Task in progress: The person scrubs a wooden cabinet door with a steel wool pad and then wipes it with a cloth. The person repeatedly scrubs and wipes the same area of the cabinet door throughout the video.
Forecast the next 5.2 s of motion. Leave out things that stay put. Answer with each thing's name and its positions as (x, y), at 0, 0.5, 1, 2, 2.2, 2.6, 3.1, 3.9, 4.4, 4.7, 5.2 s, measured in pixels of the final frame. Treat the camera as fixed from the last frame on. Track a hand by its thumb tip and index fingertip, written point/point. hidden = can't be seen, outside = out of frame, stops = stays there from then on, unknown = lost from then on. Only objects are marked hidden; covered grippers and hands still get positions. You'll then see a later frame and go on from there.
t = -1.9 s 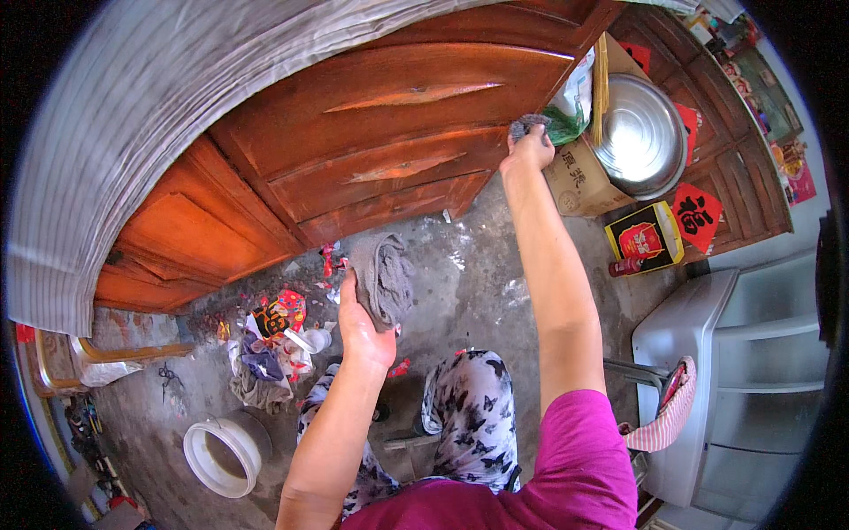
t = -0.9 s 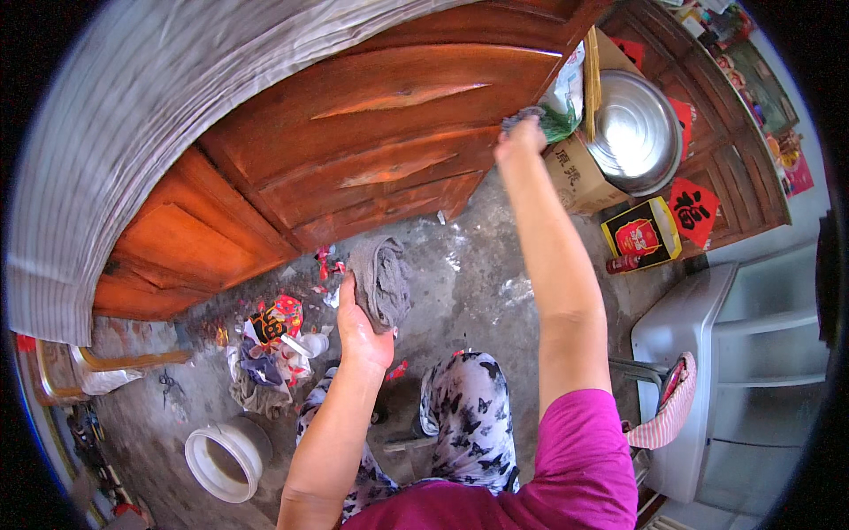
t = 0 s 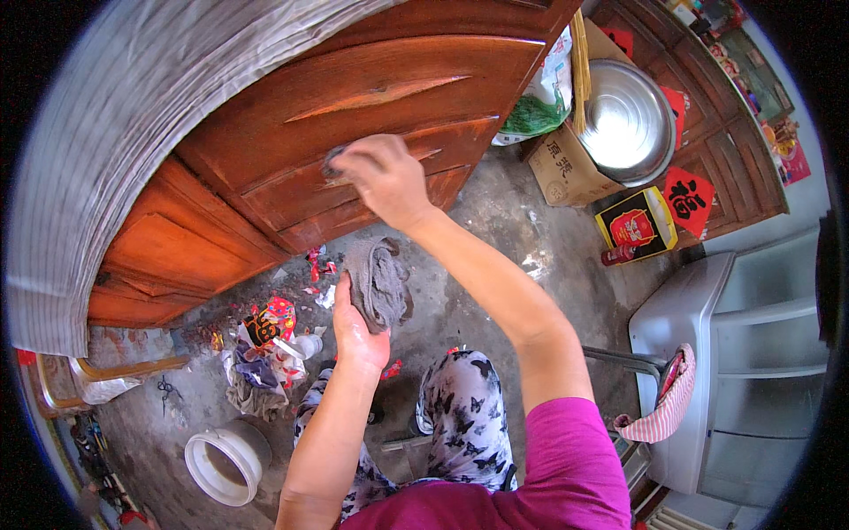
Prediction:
steel wool pad: (337, 164) (465, 135) (459, 136) (488, 129) (454, 157) (487, 143) (472, 160) (454, 167) (483, 154) (402, 153) (416, 152)
right hand: (353, 173)/(344, 159) (462, 127)/(473, 126) (460, 120)/(472, 123) (497, 117)/(502, 123) (474, 140)/(482, 144) (488, 131)/(494, 133) (473, 147)/(484, 148) (459, 156)/(468, 154) (480, 146)/(489, 145) (404, 154)/(411, 144) (422, 154)/(425, 144)

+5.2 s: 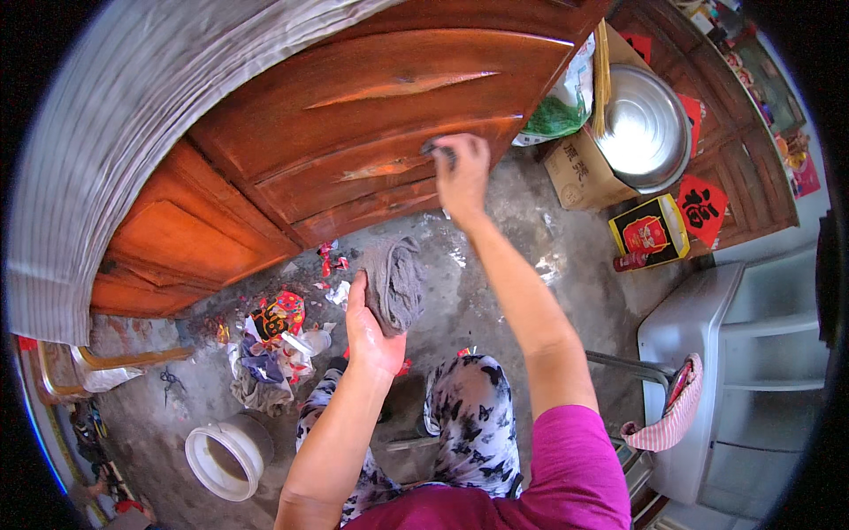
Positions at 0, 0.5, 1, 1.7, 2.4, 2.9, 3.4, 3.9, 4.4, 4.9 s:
steel wool pad: (439, 150) (438, 139) (422, 148) (347, 166) (399, 152) (375, 162) (321, 174) (332, 173) (497, 131) (364, 159)
grey cloth: (393, 284) (383, 279) (374, 272) (337, 275) (341, 274) (352, 271) (352, 270) (351, 269) (341, 272) (342, 274)
left hand: (358, 271)/(381, 257) (356, 270)/(377, 258) (345, 268)/(364, 250) (305, 274)/(321, 253) (312, 273)/(331, 254) (319, 270)/(337, 251) (322, 268)/(339, 249) (319, 269)/(338, 252) (312, 272)/(330, 251) (313, 272)/(331, 253)
right hand: (445, 152)/(448, 142) (438, 136)/(451, 130) (420, 148)/(424, 134) (359, 168)/(340, 152) (403, 152)/(397, 140) (387, 159)/(376, 151) (332, 172)/(327, 159) (340, 165)/(343, 153) (498, 120)/(508, 117) (371, 150)/(380, 143)

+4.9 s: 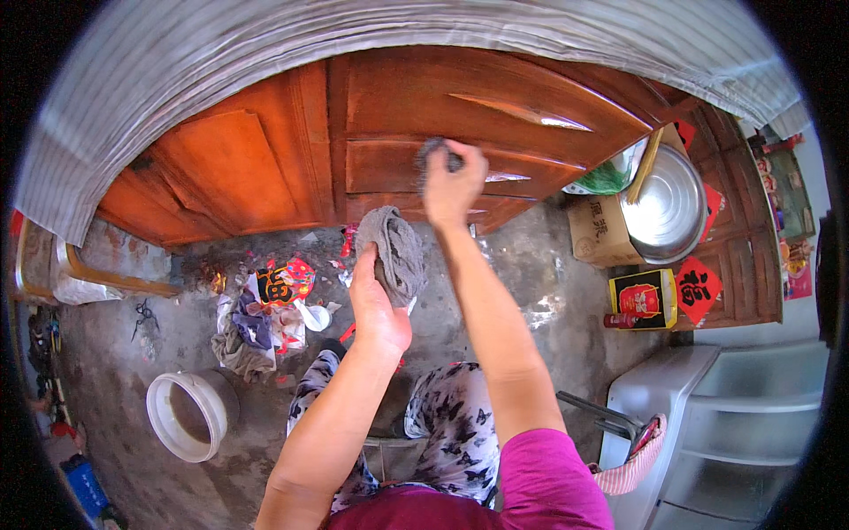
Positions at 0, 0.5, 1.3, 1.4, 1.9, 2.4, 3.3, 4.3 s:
steel wool pad: (436, 156) (426, 163) (350, 152) (349, 156) (369, 154) (383, 186) (391, 173) (389, 160)
grey cloth: (393, 254) (389, 251) (381, 249) (381, 251) (371, 248) (372, 247) (376, 253) (399, 260)
left hand: (367, 243)/(386, 231) (360, 243)/(376, 233) (354, 239)/(371, 230) (354, 241)/(371, 232) (339, 245)/(359, 230) (341, 243)/(361, 227) (347, 242)/(368, 227) (374, 245)/(391, 235)
right hand: (446, 151)/(456, 148) (428, 157)/(438, 147) (367, 157)/(359, 145) (369, 159)/(360, 146) (373, 159)/(368, 158) (385, 189)/(371, 182) (394, 183)/(385, 178) (402, 167)/(392, 161)

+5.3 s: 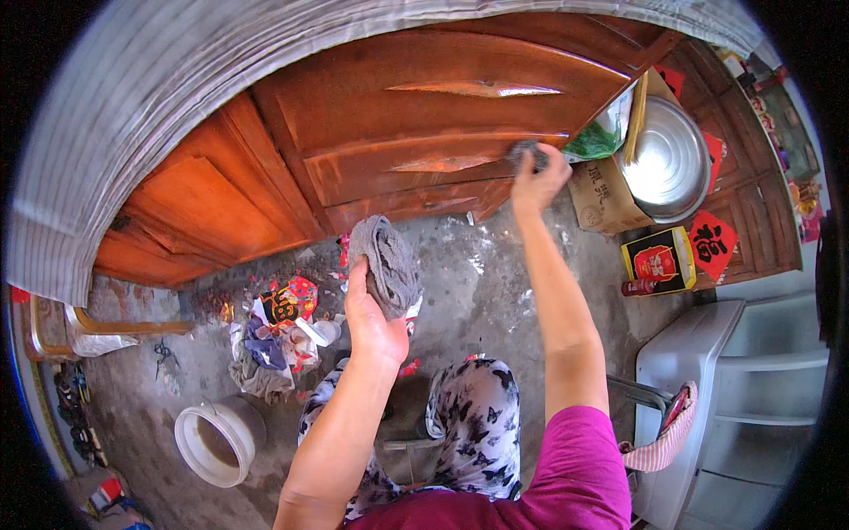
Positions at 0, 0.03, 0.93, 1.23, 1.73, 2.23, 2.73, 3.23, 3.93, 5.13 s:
steel wool pad: (527, 156) (538, 160) (497, 145) (446, 148) (357, 154) (544, 147) (559, 162) (501, 158) (515, 155) (512, 153)
grey cloth: (386, 266) (385, 267) (377, 258) (393, 263) (397, 260) (402, 261) (410, 260) (412, 264) stops
left hand: (361, 257)/(378, 241) (360, 257)/(377, 241) (351, 253)/(368, 239) (370, 255)/(385, 243) (376, 253)/(391, 244) (378, 252)/(393, 242) (388, 253)/(402, 243) (392, 255)/(406, 248) stops
right hand: (517, 152)/(533, 145) (536, 152)/(556, 148) (495, 137)/(511, 138) (433, 157)/(454, 146) (375, 172)/(357, 152) (536, 151)/(544, 139) (549, 162)/(561, 157) (509, 170)/(505, 158) (527, 166)/(515, 156) (526, 158)/(515, 151)

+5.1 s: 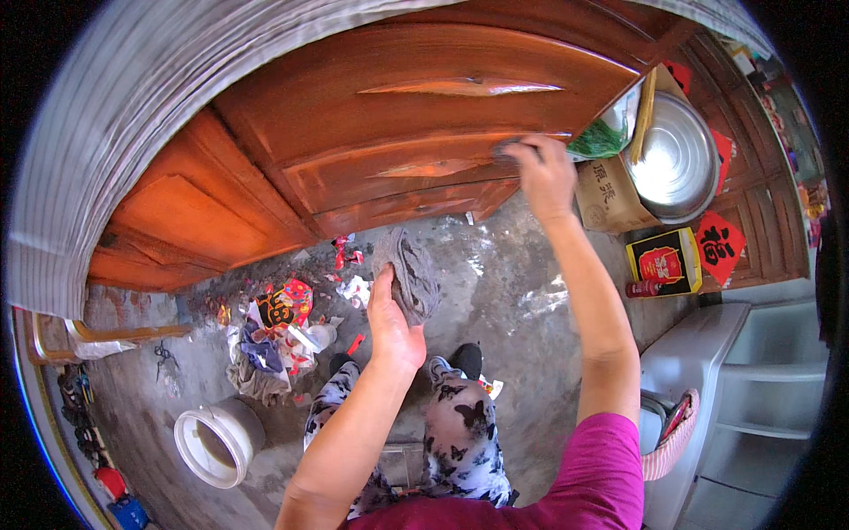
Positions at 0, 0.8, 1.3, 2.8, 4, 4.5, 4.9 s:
steel wool pad: (508, 152) (534, 163) (538, 158) (549, 155) (521, 159) (520, 143) (471, 166)
grey cloth: (407, 276) (403, 275) (408, 274) (407, 275) (384, 295) (398, 289) (396, 291)
left hand: (383, 265)/(400, 253) (377, 265)/(395, 251) (385, 263)/(402, 252) (384, 263)/(404, 252) (358, 280)/(374, 274) (370, 273)/(392, 267) (370, 275)/(390, 268)
right hand: (523, 157)/(511, 150) (530, 163)/(543, 159) (536, 149)/(550, 149) (547, 149)/(558, 149) (522, 155)/(532, 158) (517, 141)/(533, 142) (464, 168)/(480, 162)

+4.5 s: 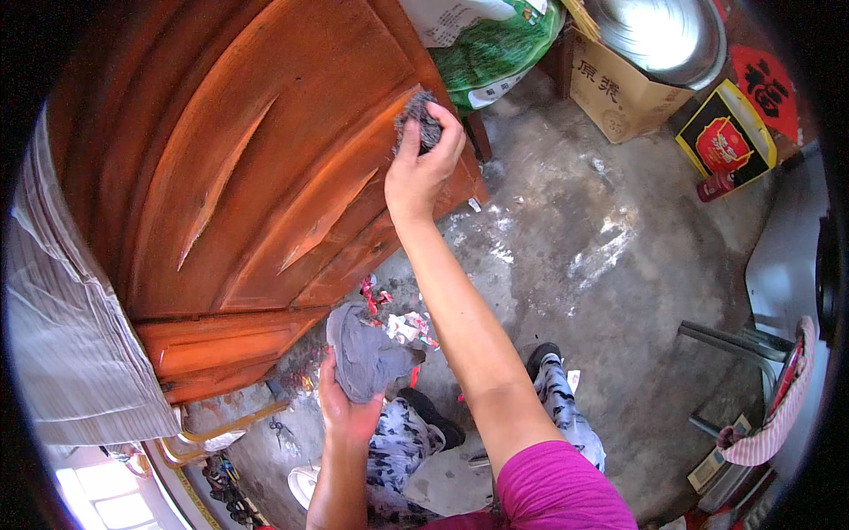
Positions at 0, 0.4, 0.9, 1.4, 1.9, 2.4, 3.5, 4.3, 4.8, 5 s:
steel wool pad: (418, 122) (391, 181) (348, 239) (338, 251) (361, 227) (422, 176) (373, 214) (366, 232) (338, 254) (390, 211)
grey cloth: (366, 350) (365, 353) (350, 357) (336, 359) (340, 357) (333, 360) (334, 359) (331, 368) (327, 372) (320, 371)
left hand: (330, 348)/(352, 332) (330, 350)/(352, 333) (319, 356)/(339, 337) (307, 363)/(322, 342) (308, 360)/(324, 341) (304, 363)/(319, 342) (304, 362)/(322, 338) (299, 372)/(314, 351) (298, 375)/(313, 354) (290, 374)/(305, 353)
right hand: (411, 123)/(433, 108) (387, 186)/(395, 171) (341, 234)/(351, 224) (334, 248)/(341, 242) (357, 228)/(364, 223) (418, 174)/(426, 168) (367, 215)/(373, 209) (359, 227)/(365, 219) (331, 253)/(335, 250) (376, 212)/(384, 208)

